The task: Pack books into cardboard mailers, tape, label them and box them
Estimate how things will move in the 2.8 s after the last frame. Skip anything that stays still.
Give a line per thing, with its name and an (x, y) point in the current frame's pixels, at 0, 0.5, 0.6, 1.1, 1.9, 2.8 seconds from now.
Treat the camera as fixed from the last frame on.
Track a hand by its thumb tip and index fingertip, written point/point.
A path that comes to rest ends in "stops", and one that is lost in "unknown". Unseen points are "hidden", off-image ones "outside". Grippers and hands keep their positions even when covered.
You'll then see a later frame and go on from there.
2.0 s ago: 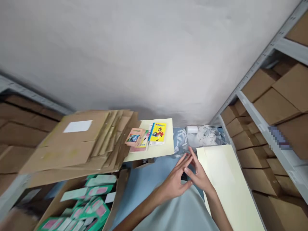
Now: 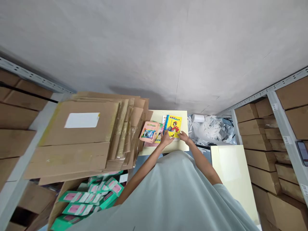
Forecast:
yellow book with blue spine: (173, 126) (176, 130) (177, 131) (194, 145) (235, 190) (231, 191)
left hand: (174, 138)/(168, 129) (175, 145)/(173, 138) (174, 143)/(172, 138) (187, 148)/(187, 146) (235, 189)/(231, 181) (233, 195)/(229, 185)

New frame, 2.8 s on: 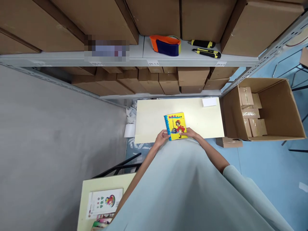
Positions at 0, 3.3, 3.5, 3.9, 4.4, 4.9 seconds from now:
yellow book with blue spine: (176, 126) (162, 124) (160, 124) (159, 120) (158, 122) (156, 121)
left hand: (172, 136)/(168, 132) (151, 126)/(158, 124) (150, 124)/(156, 123) (149, 125)/(152, 120) (145, 127)/(151, 122) (143, 123)/(151, 119)
right hand: (179, 136)/(179, 133) (165, 132)/(164, 130) (166, 129)/(163, 127) (171, 127)/(168, 123) (169, 130)/(168, 126) (166, 131)/(167, 126)

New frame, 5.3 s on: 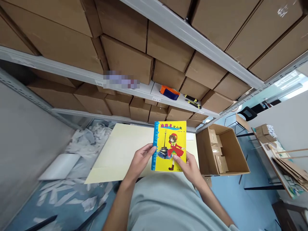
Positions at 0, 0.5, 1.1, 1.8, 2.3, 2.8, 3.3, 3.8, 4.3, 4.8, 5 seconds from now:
yellow book with blue spine: (169, 146) (163, 147) (165, 138) (167, 138) (173, 141) (171, 142) (164, 156) (163, 143) (161, 142) (148, 149) (136, 151)
left hand: (158, 148)/(158, 145) (155, 152)/(157, 149) (167, 154)/(167, 142) (170, 144)/(166, 142) (171, 151)/(165, 138) (167, 149)/(162, 144) (157, 148)/(158, 146) (157, 140)/(156, 142) (150, 135)/(152, 140) (137, 154)/(131, 146) (122, 160)/(120, 150)
right hand: (173, 156)/(170, 153) (168, 154)/(165, 153) (172, 142)/(169, 140) (185, 142)/(183, 135) (187, 144)/(179, 142) (184, 147)/(176, 144) (180, 152)/(176, 145) (189, 136)/(176, 139) (181, 137)/(169, 141) (157, 152)/(156, 141) (142, 153)/(145, 143)

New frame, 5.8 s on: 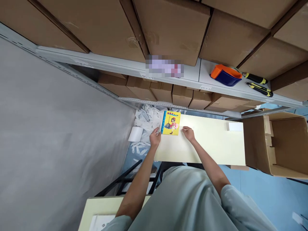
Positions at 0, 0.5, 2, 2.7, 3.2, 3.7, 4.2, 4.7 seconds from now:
translucent wrapping sheet: (171, 137) (175, 141) (208, 147) (198, 145) (195, 144) (194, 145) (196, 143) (196, 146)
left hand: (160, 132)/(159, 128) (157, 142)/(158, 142) (196, 150)/(196, 146) (170, 134)/(167, 129) (169, 124)/(165, 118) (183, 144)/(180, 137) (202, 156)/(198, 146) (190, 146)/(191, 142)
right hand: (183, 129)/(183, 128) (193, 139)/(192, 140) (240, 148)/(239, 148) (184, 134)/(186, 131) (181, 129)/(180, 128) (210, 140)/(212, 134) (225, 155)/(226, 147) (199, 144)/(199, 137)

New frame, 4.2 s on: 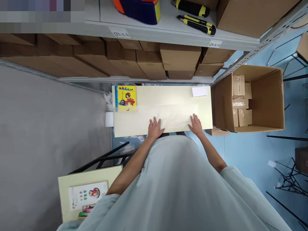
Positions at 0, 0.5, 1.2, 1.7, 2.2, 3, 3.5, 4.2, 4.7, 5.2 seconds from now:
yellow book with blue spine: (126, 98) (126, 98) (126, 100) (132, 84) (185, 115) (189, 115) (190, 115) (177, 115) (174, 115) (174, 116)
translucent wrapping sheet: (161, 118) (159, 120) (159, 120) (159, 120) (159, 120) (161, 120) (160, 119) (153, 117) (150, 118) (149, 117)
left hand: (164, 129)/(160, 120) (147, 121)/(148, 116) (117, 99)/(116, 101) (124, 89)/(122, 87) (182, 114)/(180, 115) (183, 117)/(181, 117) (183, 117)/(182, 115) (172, 114)/(171, 117) (164, 115)/(165, 116) (166, 120)/(167, 114)
right hand: (189, 125)/(191, 116) (153, 117)/(154, 110) (129, 120)/(128, 112) (163, 129)/(160, 120) (195, 114)/(189, 116) (201, 116)/(200, 115) (199, 115)/(198, 116) (179, 118)/(178, 117) (179, 115)/(183, 115) (180, 115)/(181, 115)

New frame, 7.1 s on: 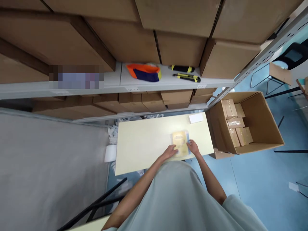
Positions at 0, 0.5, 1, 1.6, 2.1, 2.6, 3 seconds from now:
yellow and black utility knife: (187, 78) (187, 78) (184, 78) (176, 145) (173, 155) (176, 145) (172, 141)
left hand: (179, 150)/(178, 147) (178, 108)/(177, 102) (182, 99)/(181, 94) (177, 147)/(177, 150) (174, 158)/(172, 163) (168, 136)/(166, 138) (169, 135)/(165, 135)
right hand: (188, 143)/(188, 140) (186, 98)/(187, 91) (189, 83)/(186, 78) (177, 150)/(177, 145) (174, 157)/(173, 158) (176, 147)/(176, 147) (171, 141)/(173, 140)

